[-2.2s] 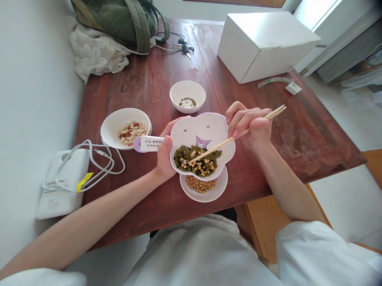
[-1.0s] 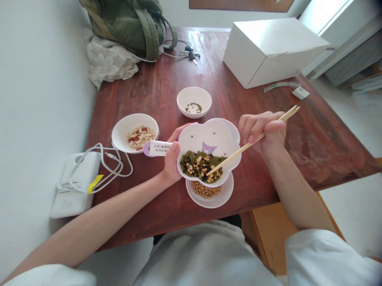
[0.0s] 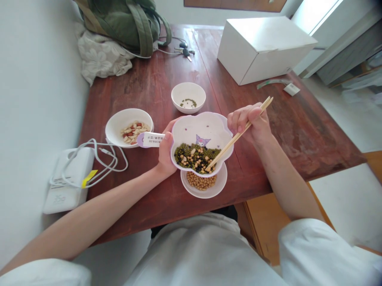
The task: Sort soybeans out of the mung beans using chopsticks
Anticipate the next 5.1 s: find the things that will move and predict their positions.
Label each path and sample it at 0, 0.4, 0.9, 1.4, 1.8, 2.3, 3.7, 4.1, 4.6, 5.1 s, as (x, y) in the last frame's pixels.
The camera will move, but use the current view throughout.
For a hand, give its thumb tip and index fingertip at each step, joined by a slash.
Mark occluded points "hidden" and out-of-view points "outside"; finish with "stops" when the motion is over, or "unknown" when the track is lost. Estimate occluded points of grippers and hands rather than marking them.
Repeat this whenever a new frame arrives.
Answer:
right hand: (258, 105)/(241, 135) (260, 103)/(242, 132) (268, 105)/(242, 131) (274, 107)/(243, 136) (284, 103)/(247, 132) (276, 109)/(243, 136) (284, 108)/(246, 136) (281, 105)/(246, 132) (280, 107)/(244, 135) (281, 110)/(246, 136)

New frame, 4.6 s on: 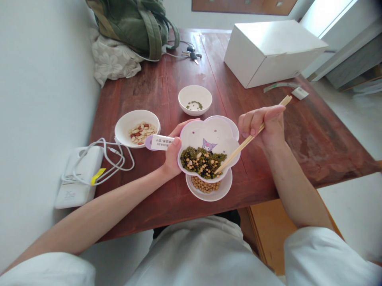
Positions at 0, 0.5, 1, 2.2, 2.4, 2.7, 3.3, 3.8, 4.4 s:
pair of wooden chopsticks: (253, 135) (251, 137) (250, 139) (248, 138) (245, 138) stops
right hand: (291, 112)/(252, 138) (291, 114)/(253, 139) (293, 117)/(251, 141) (290, 113)/(251, 138) (281, 118)/(246, 140) (269, 114)/(245, 141) (269, 113)/(246, 142) stops

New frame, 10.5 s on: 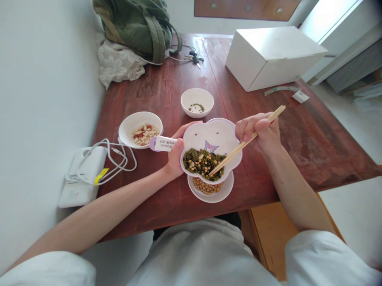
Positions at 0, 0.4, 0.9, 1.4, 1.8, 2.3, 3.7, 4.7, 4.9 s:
right hand: (262, 121)/(255, 144) (257, 121)/(248, 145) (256, 120)/(242, 144) (256, 120)/(242, 144) (258, 120)/(244, 144) (260, 119)/(246, 143) (258, 118)/(244, 142) (270, 112)/(250, 139) (269, 115)/(252, 140)

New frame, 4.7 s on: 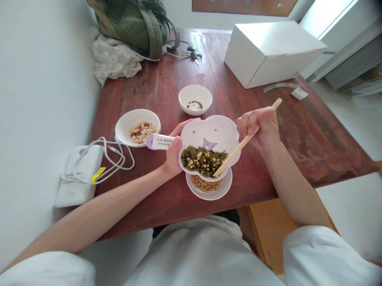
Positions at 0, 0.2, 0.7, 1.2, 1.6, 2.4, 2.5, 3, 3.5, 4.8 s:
pair of wooden chopsticks: (248, 137) (247, 137) (248, 138) (251, 137) (248, 137) (245, 139) (247, 138) (246, 138) (244, 140) (255, 115)
right hand: (270, 109)/(249, 137) (269, 111)/(251, 137) (272, 108)/(251, 138) (275, 109)/(252, 137) (273, 111)/(250, 137) (267, 114)/(246, 140) (269, 113)/(247, 140) (267, 118)/(247, 141) (264, 118)/(246, 142) (285, 82)/(263, 107)

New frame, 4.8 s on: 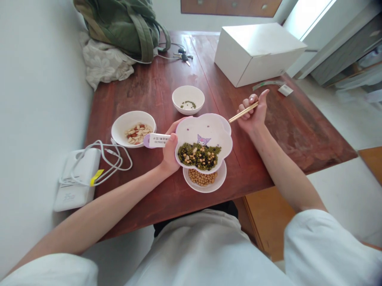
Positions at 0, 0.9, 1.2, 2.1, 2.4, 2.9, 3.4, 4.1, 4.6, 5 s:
pair of wooden chopsticks: (244, 112) (237, 110) (240, 105) (233, 118) (233, 117) (233, 117) (233, 118) (232, 120) stops
right hand: (269, 80)/(251, 104) (260, 82)/(246, 104) (264, 81)/(248, 102) (251, 87)/(237, 112) (250, 88)/(237, 113) (251, 91)/(234, 113) (251, 91)/(235, 114) (249, 92)/(231, 114) (244, 94)/(230, 115) (248, 92)/(230, 116)

